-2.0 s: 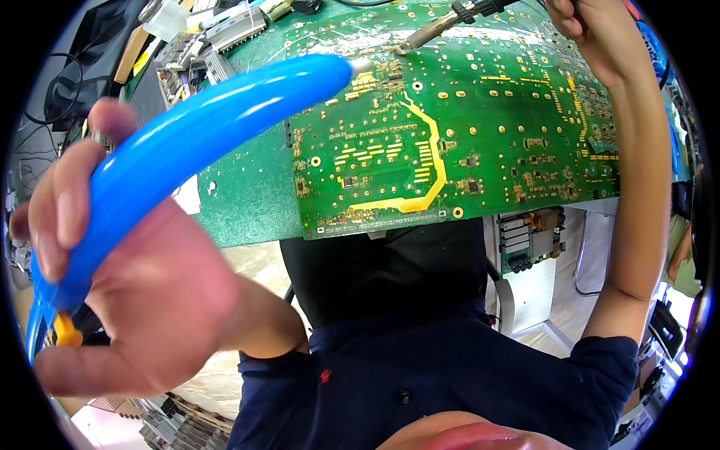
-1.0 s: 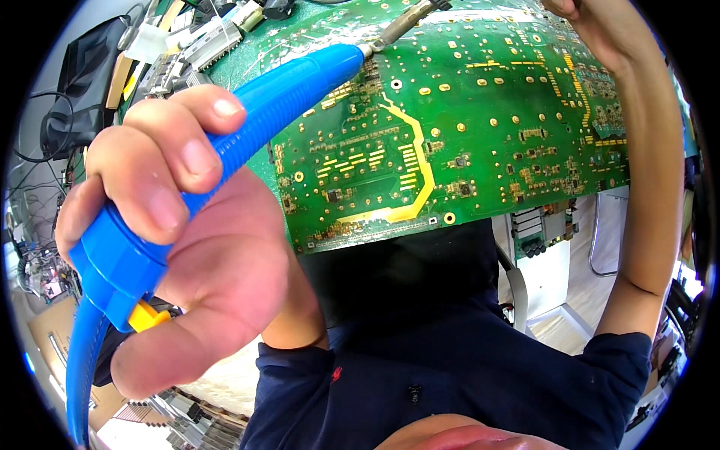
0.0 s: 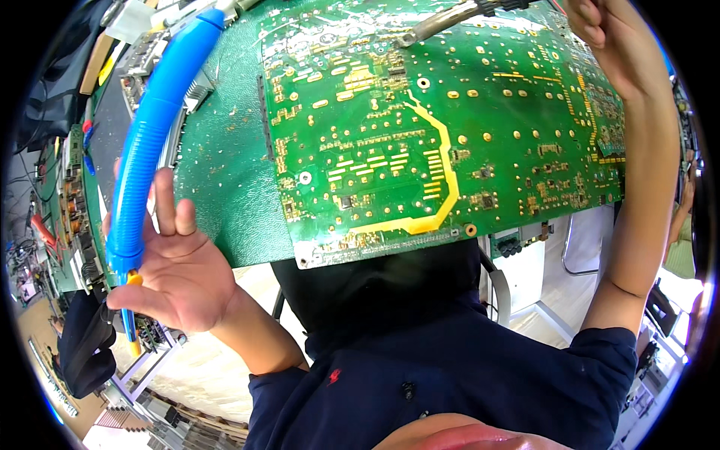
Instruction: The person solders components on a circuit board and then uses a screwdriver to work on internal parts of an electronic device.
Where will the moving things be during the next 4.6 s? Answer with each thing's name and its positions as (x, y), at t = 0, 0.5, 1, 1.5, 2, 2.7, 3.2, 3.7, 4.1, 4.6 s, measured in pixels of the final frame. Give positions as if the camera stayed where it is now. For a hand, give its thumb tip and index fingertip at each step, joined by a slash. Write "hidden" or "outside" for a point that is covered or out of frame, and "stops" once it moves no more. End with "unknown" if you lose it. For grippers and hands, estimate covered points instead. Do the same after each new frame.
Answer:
blue desoldering pump: (133, 191) (133, 194) (173, 173) (137, 198) (139, 234) (158, 237) (160, 226) (169, 222) (114, 214) (118, 154)
soldering iron with black handle: (495, 4) outside (524, 10) outside outside hidden hidden outside hidden hidden
large green circuit board: (456, 126) (456, 126) (456, 126) (456, 126) (456, 126) (456, 126) (456, 126) (456, 126) (456, 126) (471, 80)
left hand: (109, 310)/(113, 203) (107, 310)/(115, 207) (131, 290)/(140, 188) (120, 308)/(111, 216) (151, 246)/(115, 216) (209, 210)/(169, 188) (216, 211)/(173, 194) (211, 196)/(173, 184) (132, 186)/(110, 162) (114, 163)/(117, 113)

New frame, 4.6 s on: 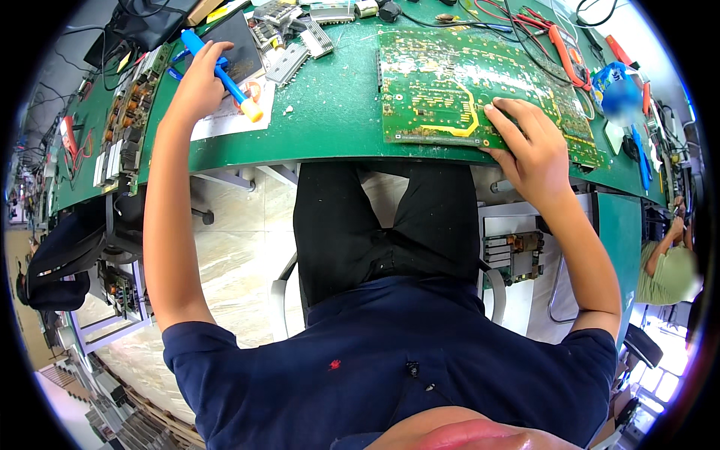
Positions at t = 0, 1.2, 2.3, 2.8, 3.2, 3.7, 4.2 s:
large green circuit board: (484, 92) (485, 28) (482, 22) (474, 24) (473, 25) (469, 25) (477, 17)
finned aluminium heat sink: hidden (426, 35) (430, 34) (425, 37) (425, 38) (425, 35) (461, 19)
left hand: (206, 80)/(230, 44) (438, 54)/(400, 46) (422, 44)/(427, 49) (429, 33)/(441, 41) (433, 30)/(444, 40) (424, 29)/(447, 41) (412, 37)/outside
right hand: (494, 145)/(492, 107) outside outside outside outside outside outside

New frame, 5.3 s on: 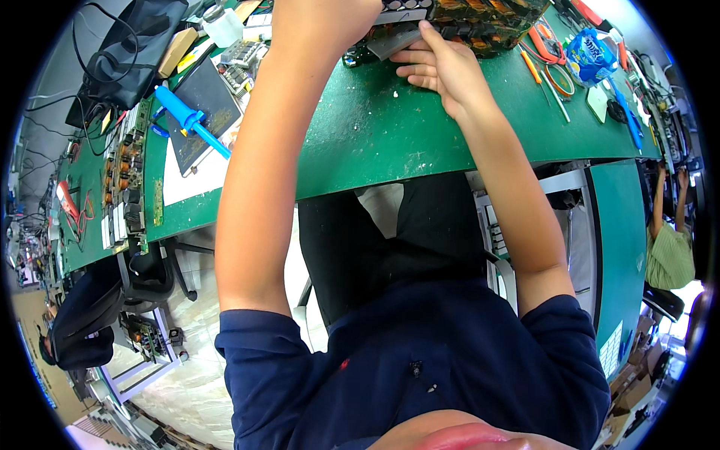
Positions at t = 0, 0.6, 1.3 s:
large green circuit board: (444, 17) (470, 51) (447, 18)
right hand: (420, 27)/(406, 45) (416, 23)/(396, 44) (402, 28)/(389, 50)

